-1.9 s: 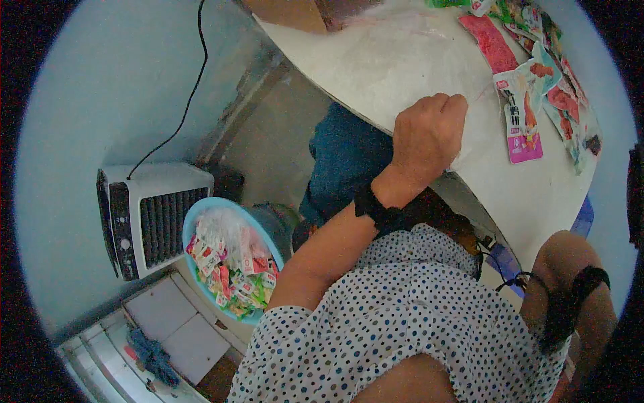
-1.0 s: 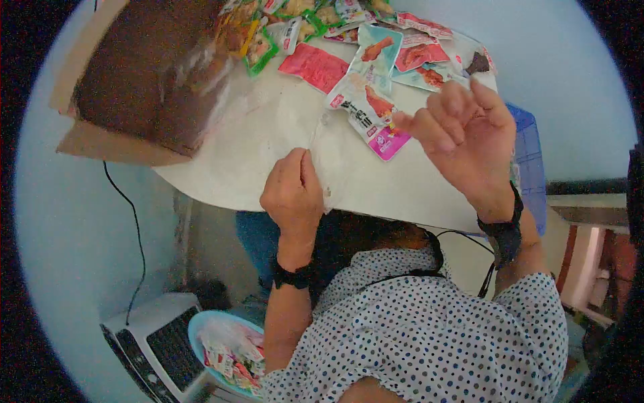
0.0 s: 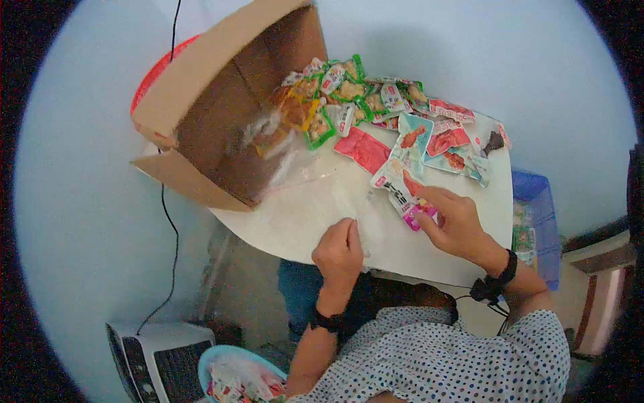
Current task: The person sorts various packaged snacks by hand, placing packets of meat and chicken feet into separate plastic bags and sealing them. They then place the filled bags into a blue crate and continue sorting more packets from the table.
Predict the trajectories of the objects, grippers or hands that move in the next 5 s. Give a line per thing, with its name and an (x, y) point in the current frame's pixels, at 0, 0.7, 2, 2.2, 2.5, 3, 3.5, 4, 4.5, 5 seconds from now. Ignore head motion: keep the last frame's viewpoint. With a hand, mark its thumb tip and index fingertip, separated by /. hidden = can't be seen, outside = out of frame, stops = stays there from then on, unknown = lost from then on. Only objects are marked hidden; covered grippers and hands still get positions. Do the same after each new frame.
clear zip bag: (334, 209) (326, 209) (327, 212) (330, 209) (329, 208) (320, 203) (321, 206) (318, 207) (324, 205) (328, 206)
white and magenta snack packet: (404, 193) (413, 188) (396, 217) (372, 210) (352, 214) (329, 221) stops
white and magenta snack packet: (341, 118) (341, 118) (341, 118) (341, 118) (341, 118) (341, 118) (341, 118) (348, 114) (444, 159) (436, 216)
left hand: (352, 224)/(350, 222) (353, 209)/(348, 205) (379, 213)/(375, 207) (390, 219)/(387, 213) (390, 218)/(386, 212) (377, 215)/(375, 209) stops
right hand: (419, 217)/(420, 200) (422, 201)/(434, 184) (412, 220)/(401, 209) (402, 219)/(388, 205) (383, 228)/(369, 217) (369, 234)/(369, 234) (376, 124)/(374, 133) (354, 120)/(357, 120) (447, 122)/(450, 128) (434, 193)/(434, 171)

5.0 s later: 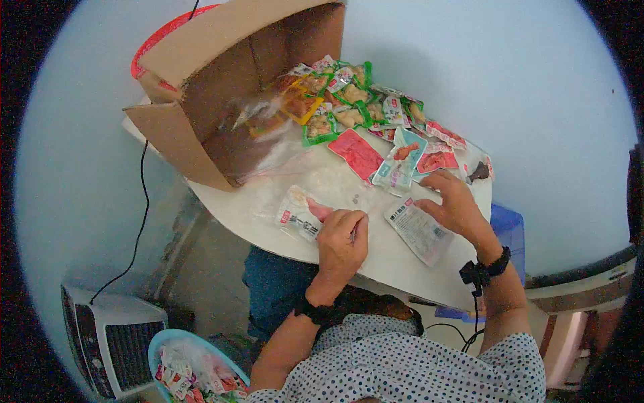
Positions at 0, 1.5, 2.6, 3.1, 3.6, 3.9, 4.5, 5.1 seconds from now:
clear zip bag: (317, 201) (321, 207) (321, 207) (328, 211) (328, 210) (329, 209) (328, 213) (328, 207)
white and magenta snack packet: (420, 230) (420, 231) (410, 249) (406, 250) (415, 243) (417, 245) (365, 209) (339, 201)
left hand: (363, 220)/(362, 215) (370, 221)/(370, 216) (370, 220)/(369, 216) (372, 226)/(372, 220) (375, 228)/(374, 222) (374, 226)/(374, 220) (383, 230)/(383, 220) (386, 229)/(387, 215)
right hand: (421, 207)/(425, 186) (442, 227)/(437, 214) (442, 265)/(431, 262) (428, 270)/(433, 244) (426, 254)/(437, 245) (431, 245)/(434, 238) (395, 224)/(386, 207) (372, 208)/(363, 194)

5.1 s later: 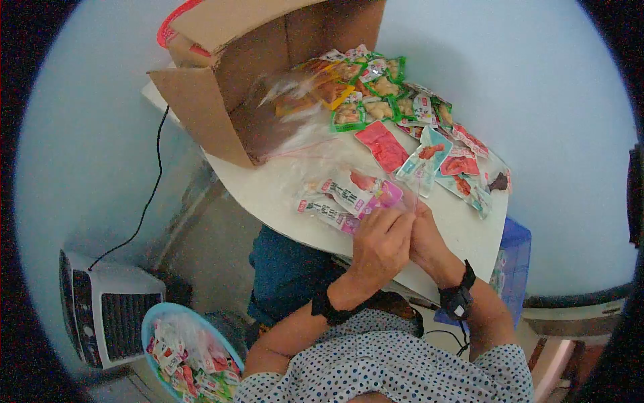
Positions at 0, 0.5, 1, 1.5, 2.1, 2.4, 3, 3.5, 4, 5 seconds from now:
clear zip bag: (352, 196) (356, 198) (350, 197) (342, 195) (345, 196) (344, 197) (345, 198) (350, 196) (354, 201) (343, 206)
white and magenta snack packet: hidden hidden hidden hidden hidden (449, 113) (445, 111) (443, 203) (436, 230) (405, 247)
left hand: (407, 226)/(410, 213) (396, 233)/(403, 214) (361, 239)/(363, 221) (360, 241)/(358, 230) (374, 231)/(371, 218) (381, 224)/(382, 214) (381, 221)/(380, 213) (378, 220)/(377, 217) (378, 226)/(377, 222) (386, 237)/(388, 229)
right hand: (395, 203)/(387, 188) (392, 199)/(396, 197) (386, 212)/(383, 194) (372, 226)/(371, 205) (396, 219)/(397, 215) (442, 147)/(440, 144) (441, 126)/(439, 116) (451, 236)/(452, 227) (444, 245)/(461, 226) (424, 245)/(416, 226)

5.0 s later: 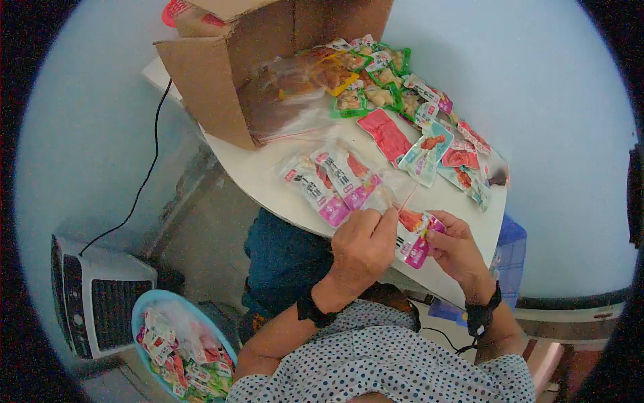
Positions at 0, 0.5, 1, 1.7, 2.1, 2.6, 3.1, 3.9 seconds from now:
white and magenta snack packet: (411, 233) (335, 188) (319, 187) stops
white and magenta snack packet: hidden hidden hidden hidden hidden (440, 129) (446, 127) (436, 185)
light blue drumstick snack packet: (427, 153) (427, 153) (427, 153) (427, 153) (432, 158) (446, 189) (448, 173) (448, 173)
right hand: (428, 232)/(419, 214) (376, 194)/(362, 174) (353, 208)/(347, 182) (433, 158)/(433, 152) (417, 152)/(424, 131) (435, 154)/(443, 149) (439, 136)/(438, 128) (450, 155)/(444, 144)

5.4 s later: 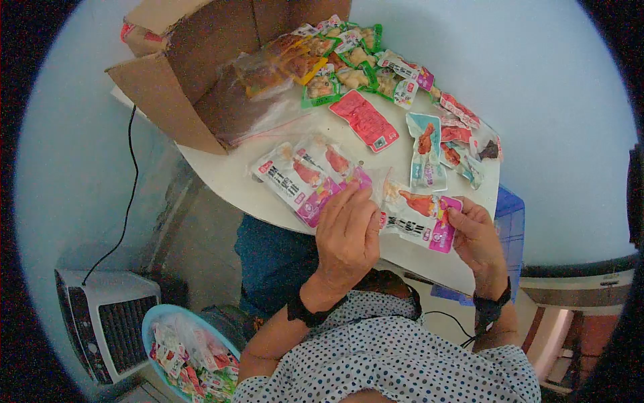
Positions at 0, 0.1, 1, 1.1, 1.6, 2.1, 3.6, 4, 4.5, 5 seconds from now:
clear zip bag: (320, 181) (320, 181) (329, 181) (332, 180) (333, 180) (330, 180) (469, 246) (484, 267) (476, 258) (488, 254)
white and magenta snack packet: (296, 182) (296, 182) (296, 182) (296, 182) (296, 182) (296, 182) (408, 254) (423, 273) (420, 267) (419, 264)
white and magenta snack packet: (421, 217) (416, 218) (352, 172) (339, 165) (326, 159) (326, 159) (433, 230) (437, 230) (436, 223) (442, 230)
left hand: (374, 212)/(370, 205) (375, 211)/(371, 203) (382, 213)/(381, 204) (385, 214)/(384, 205) (370, 259)/(365, 222) (352, 246)/(370, 224) (371, 261)/(370, 227) (482, 276)/(493, 235) (472, 258)/(488, 245) (472, 236)/(468, 238)
right hand: (453, 208)/(444, 203) (448, 210)/(437, 204) (387, 189)/(371, 176) (377, 181)/(361, 170) (392, 194)/(386, 193) (394, 176)/(391, 157) (530, 182)/(515, 185) (525, 186)/(509, 183) (519, 168)/(502, 170) (531, 177)/(516, 179)

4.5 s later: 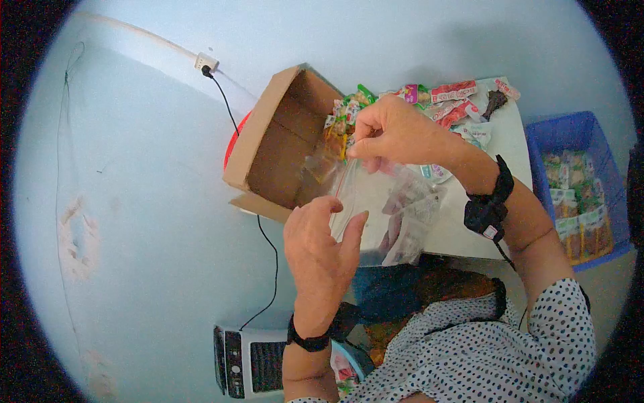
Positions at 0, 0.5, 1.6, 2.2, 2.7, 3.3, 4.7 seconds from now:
clear zip bag: (387, 215) (388, 208) (370, 202) (365, 213) (372, 229) (388, 241) (385, 252)
white and magenta snack packet: (404, 240) (399, 237) (377, 223) (368, 231) hidden hidden hidden
white and magenta snack packet: (415, 204) (418, 207) (405, 205) (396, 203) hidden hidden hidden
left hand: (358, 215)/(338, 204) (341, 204)/(335, 206) (323, 210)/(317, 208) (330, 210)/(322, 205) (346, 232)/(342, 231) (372, 226)/(374, 231) (366, 225)/(365, 228)
right hand: (351, 152)/(366, 154) (356, 150)/(370, 152) (351, 162)/(363, 161) (353, 180)/(363, 177) (377, 200)/(388, 203) (408, 258)/(377, 205) (416, 253)/(390, 231)

